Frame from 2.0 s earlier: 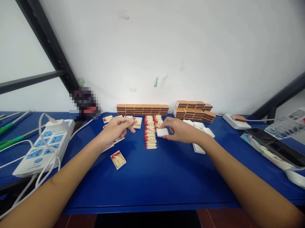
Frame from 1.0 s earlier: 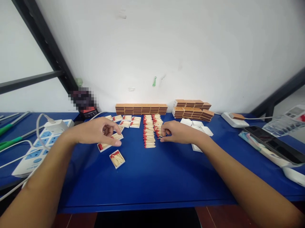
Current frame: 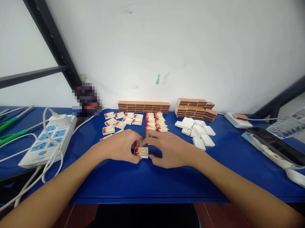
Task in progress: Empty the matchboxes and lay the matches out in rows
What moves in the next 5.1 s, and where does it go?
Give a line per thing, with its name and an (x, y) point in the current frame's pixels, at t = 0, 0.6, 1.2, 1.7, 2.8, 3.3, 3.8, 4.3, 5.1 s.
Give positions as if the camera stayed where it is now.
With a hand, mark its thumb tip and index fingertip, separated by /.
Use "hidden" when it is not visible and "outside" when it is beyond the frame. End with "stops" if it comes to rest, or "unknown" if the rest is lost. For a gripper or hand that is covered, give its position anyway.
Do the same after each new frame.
white matchbox tray: (142, 153) (141, 152) (141, 154) (141, 154) (143, 152) (166, 135) (164, 133) (164, 133) (171, 125)
left hand: (140, 159)/(136, 153) (144, 160)/(141, 152) (143, 165)/(140, 153) (142, 165)/(141, 153) (138, 125)/(128, 127) (137, 125)/(128, 128) (138, 126)/(129, 128) (140, 129)/(133, 125) (167, 138)/(170, 116)
right hand: (152, 155)/(144, 148) (147, 157)/(146, 156) (148, 157)/(143, 158) (145, 157)/(144, 159) (150, 151)/(146, 150) (171, 138)/(169, 139) (166, 131)/(163, 130) (167, 137)/(162, 131) (173, 129)/(171, 125)

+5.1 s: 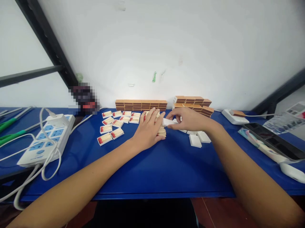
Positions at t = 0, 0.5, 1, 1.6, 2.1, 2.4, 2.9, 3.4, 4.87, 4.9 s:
white matchbox tray: (168, 122) (185, 118) hidden hidden hidden hidden hidden hidden hidden hidden
white matchbox tray: (117, 133) (117, 133) (119, 133) (143, 151) (159, 152) (163, 144) (163, 138) (162, 137) (178, 121) (179, 121)
left hand: (164, 136)/(166, 114) (148, 126)/(145, 114) (123, 138)/(113, 136) (145, 157)/(138, 152) (157, 156)/(150, 148) (147, 142)/(141, 141) (145, 141)/(139, 141) (148, 142)/(143, 134) (164, 146)/(165, 119) (164, 147)/(165, 119)
right hand: (169, 127)/(168, 122) (181, 118)/(186, 117) (171, 117)/(170, 119) (147, 157)/(145, 148) (163, 154)/(165, 157) (164, 145)/(168, 147) (166, 129)/(165, 128) (164, 141)/(162, 136) (176, 123)/(175, 120) (177, 123)/(176, 120)

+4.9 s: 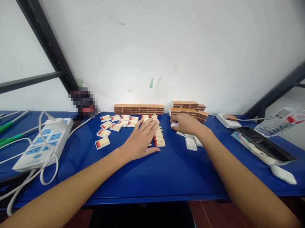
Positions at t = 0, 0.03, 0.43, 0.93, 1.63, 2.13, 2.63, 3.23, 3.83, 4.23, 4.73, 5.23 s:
white matchbox tray: (134, 118) (134, 118) (134, 119) (134, 119) (128, 126) (127, 125) (132, 124) (134, 120) (134, 116) stops
white matchbox tray: (132, 124) (132, 124) (132, 124) (134, 124) (128, 131) (127, 131) (129, 127) stops
left hand: (161, 150)/(162, 123) (161, 150)/(162, 124) (138, 118)/(136, 110) (136, 128)/(137, 114) (131, 137)/(130, 124) (131, 133)/(128, 123) (133, 127)/(131, 124) (132, 125)/(130, 120) (129, 126)/(129, 121) (129, 126)/(129, 121) (132, 125)/(130, 120) (133, 130)/(132, 121)
right hand: (173, 127)/(172, 124) (174, 127)/(173, 124) (172, 126)/(172, 125) (169, 125)/(170, 126) (157, 124)/(157, 127) (129, 127)/(130, 127) (133, 126)/(135, 125) (134, 122)/(136, 124) (136, 115)/(134, 114) (135, 117)/(136, 116) (135, 120)/(136, 117) (134, 119)/(133, 116)

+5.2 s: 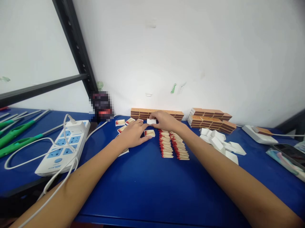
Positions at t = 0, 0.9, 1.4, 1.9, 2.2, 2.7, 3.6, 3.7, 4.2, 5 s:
white matchbox tray: (152, 121) (158, 121) (157, 125) (151, 127) (155, 123) stops
left hand: (152, 136)/(150, 126) (156, 140)/(152, 130) (155, 139)/(151, 133) (154, 142)/(150, 137) (156, 143)/(153, 132) (159, 146)/(156, 134) (158, 141)/(154, 129) stops
right hand: (152, 125)/(150, 121) (158, 125)/(160, 123) (158, 128)/(160, 127) (152, 132)/(152, 131) (155, 126)/(156, 127) stops

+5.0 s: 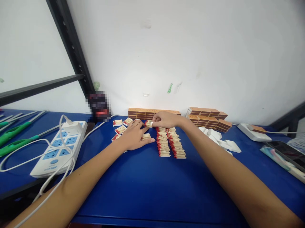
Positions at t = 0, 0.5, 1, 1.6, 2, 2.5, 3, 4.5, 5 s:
white matchbox tray: (152, 122) (165, 108) (222, 128) hidden hidden hidden hidden hidden hidden
white matchbox tray: (146, 136) (146, 136) (145, 137) (145, 134) (148, 128) (149, 124) (149, 125) hidden hidden
left hand: (155, 140)/(151, 131) (155, 141)/(151, 129) (150, 142)/(146, 134) (146, 137)/(144, 132) (141, 129)/(141, 124) (141, 131)/(141, 126) (143, 135)/(143, 130) (141, 127)/(140, 122) (139, 129)/(134, 130)
right hand: (153, 126)/(155, 127) (163, 113)/(165, 110) (214, 121)/(217, 122) (146, 138)/(147, 135) (150, 131)/(150, 132) (150, 124)/(148, 122) (150, 128)/(148, 122) unknown

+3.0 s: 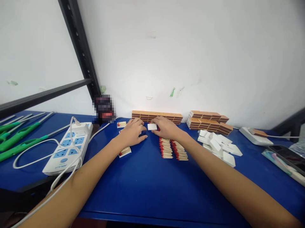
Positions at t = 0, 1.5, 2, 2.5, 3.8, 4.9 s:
white matchbox tray: (152, 127) hidden hidden (186, 119) hidden hidden
white matchbox tray: hidden (141, 126) (141, 126) (144, 127) (146, 141) (150, 136)
left hand: (147, 136)/(146, 131) (144, 129)/(143, 124) (143, 131)/(137, 131) (144, 129)/(140, 131) (142, 145)/(150, 140) (150, 140)/(152, 129)

